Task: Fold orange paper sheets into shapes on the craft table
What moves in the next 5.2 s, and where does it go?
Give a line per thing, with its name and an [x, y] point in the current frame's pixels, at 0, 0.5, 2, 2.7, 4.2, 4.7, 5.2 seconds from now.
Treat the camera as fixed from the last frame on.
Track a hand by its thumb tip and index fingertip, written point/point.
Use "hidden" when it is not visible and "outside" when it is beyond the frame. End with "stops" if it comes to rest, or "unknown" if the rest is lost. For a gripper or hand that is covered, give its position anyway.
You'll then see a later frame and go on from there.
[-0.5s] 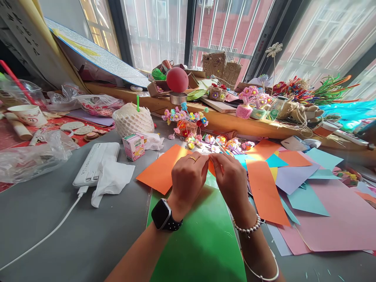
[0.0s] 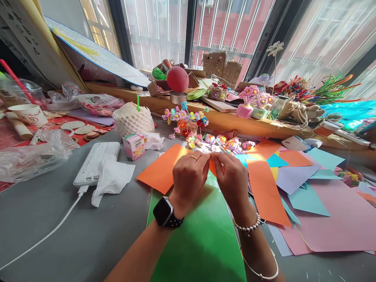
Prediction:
orange paper sheet: [212, 167] hidden [213, 164] [213, 164] [216, 168] [217, 166] [215, 180]
right hand: [217, 159]/[209, 157] [215, 158]/[210, 153] [217, 158]/[210, 155] [218, 159]/[210, 155] [222, 157]/[219, 158] [222, 155]/[218, 157] [222, 158]/[218, 160]

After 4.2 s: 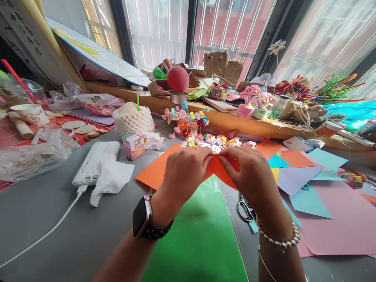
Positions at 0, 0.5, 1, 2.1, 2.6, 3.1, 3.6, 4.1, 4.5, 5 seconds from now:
orange paper sheet: [215, 168] [217, 167] [214, 181] [218, 185] [215, 188] [211, 183] [208, 186] [207, 191] [203, 193] [202, 190]
left hand: [210, 157]/[211, 155] [212, 154]/[210, 156] [210, 157]/[214, 157] [211, 159]/[214, 159] [209, 160]/[212, 162] [203, 158]/[204, 159] [201, 160]/[203, 161] [200, 163]/[204, 166] [204, 167]/[203, 173] [203, 167]/[202, 172]
right hand: [222, 157]/[219, 158] [222, 155]/[218, 158] [221, 159]/[217, 161] [220, 158]/[218, 164] [219, 160]/[217, 166] [214, 160]/[210, 162] [210, 161]/[209, 165] [210, 163]/[207, 170] [210, 169]/[208, 174] [208, 168]/[206, 173]

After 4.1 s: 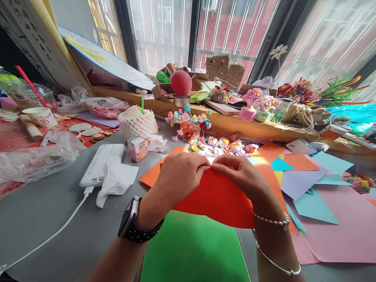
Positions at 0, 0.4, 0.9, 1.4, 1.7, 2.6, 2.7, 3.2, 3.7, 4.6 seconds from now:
orange paper sheet: [210, 194] [206, 196] [205, 192] [205, 192] [205, 193] [197, 191] stops
small pink patterned ruler: hidden hidden hidden hidden hidden [230, 159] [219, 174] [207, 189] [205, 198] [205, 197]
left hand: [204, 165]/[207, 168] [208, 170]/[207, 176] [206, 170]/[205, 174] [207, 171]/[204, 176] [206, 172]/[205, 176] [190, 173]/[189, 174] [190, 172]/[190, 174] stops
right hand: [214, 166]/[211, 173] [214, 172]/[211, 176] [211, 170]/[209, 175] [210, 172]/[209, 176] [209, 172]/[209, 177] [226, 157]/[227, 162] [218, 166]/[218, 170] [205, 181]/[209, 181] [214, 192]/[205, 191] [202, 202]/[200, 175]

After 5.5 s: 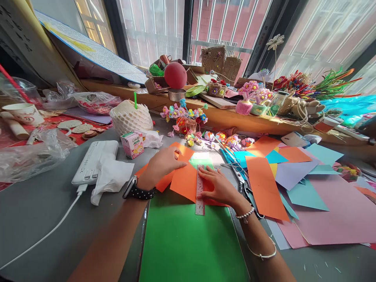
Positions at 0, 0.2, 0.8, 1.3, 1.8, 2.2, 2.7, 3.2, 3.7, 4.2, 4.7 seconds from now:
orange paper sheet: [194, 186] [194, 186] [193, 186] [192, 187] [206, 189] [198, 187] [202, 186] [206, 188] [207, 188] [206, 187] [201, 187]
small pink patterned ruler: [201, 190] [201, 190] [200, 191] [199, 191] [199, 191] [199, 192] [199, 195] [202, 209] [202, 209] [200, 204] [199, 191]
left hand: [186, 164]/[180, 156] [183, 165]/[179, 154] [182, 164]/[176, 158] [183, 165]/[179, 170] [190, 176]/[194, 180] [184, 179]/[187, 179] [189, 183]/[196, 177] [193, 191]/[203, 184] [195, 192]/[204, 185] [188, 192]/[197, 184] [179, 194]/[187, 188]

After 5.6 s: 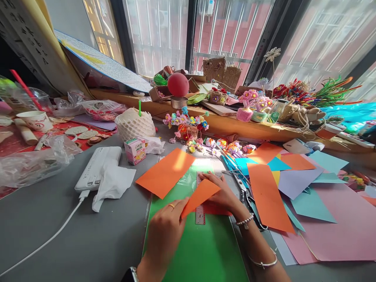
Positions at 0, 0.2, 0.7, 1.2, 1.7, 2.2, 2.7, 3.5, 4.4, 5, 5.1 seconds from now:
orange paper sheet: [203, 197] [198, 196] [212, 201] [203, 197] [212, 192] [219, 201] stops
small orange paper piece: hidden hidden hidden hidden [238, 243] [208, 158] [207, 164] [212, 176] [215, 181] [213, 175] [213, 176]
small pink patterned ruler: [200, 211] [201, 200] [200, 187] [201, 201] [201, 194] [202, 199] stops
left hand: [182, 206]/[189, 200] [182, 201]/[183, 205] [187, 209]/[196, 206] [188, 204]/[188, 210] [204, 223]/[209, 230] [204, 170]/[197, 178] [210, 166]/[207, 173] [214, 178]/[205, 184] [212, 177]/[210, 182] [210, 172]/[206, 177] [209, 172]/[206, 176]
right hand: [202, 196]/[199, 175] [199, 205]/[200, 174] [202, 204]/[199, 175] [200, 206]/[200, 174] [200, 208]/[199, 174] [220, 173]/[214, 165] [220, 176]/[217, 160] [219, 171]/[214, 173] [221, 171]/[217, 174] [217, 173]/[215, 178] [216, 173]/[216, 180]

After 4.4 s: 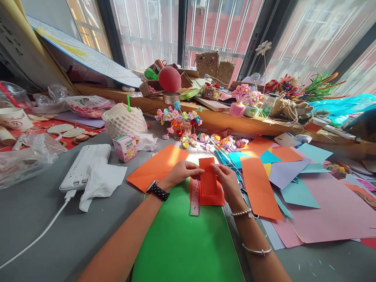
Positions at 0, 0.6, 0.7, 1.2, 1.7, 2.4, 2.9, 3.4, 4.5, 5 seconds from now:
small orange paper piece: [207, 175] [206, 170] [206, 171] [205, 168] [203, 164] [202, 177] [202, 178] [197, 171] [208, 177] [212, 183]
left hand: [205, 172]/[203, 177] [202, 167]/[199, 172] [202, 167]/[200, 172] [200, 164]/[198, 168] [201, 165]/[198, 168] [201, 167]/[197, 171] [202, 168]/[201, 171] [194, 161]/[194, 162] [194, 161]/[196, 160] [196, 167]/[196, 170]
right hand: [213, 166]/[210, 169] [209, 168]/[208, 173] [209, 168]/[209, 174] [208, 169]/[208, 175] [208, 169]/[207, 175] [210, 173]/[209, 177] [209, 174]/[207, 178] [214, 168]/[210, 168] [217, 170]/[216, 173] [213, 173]/[211, 177]

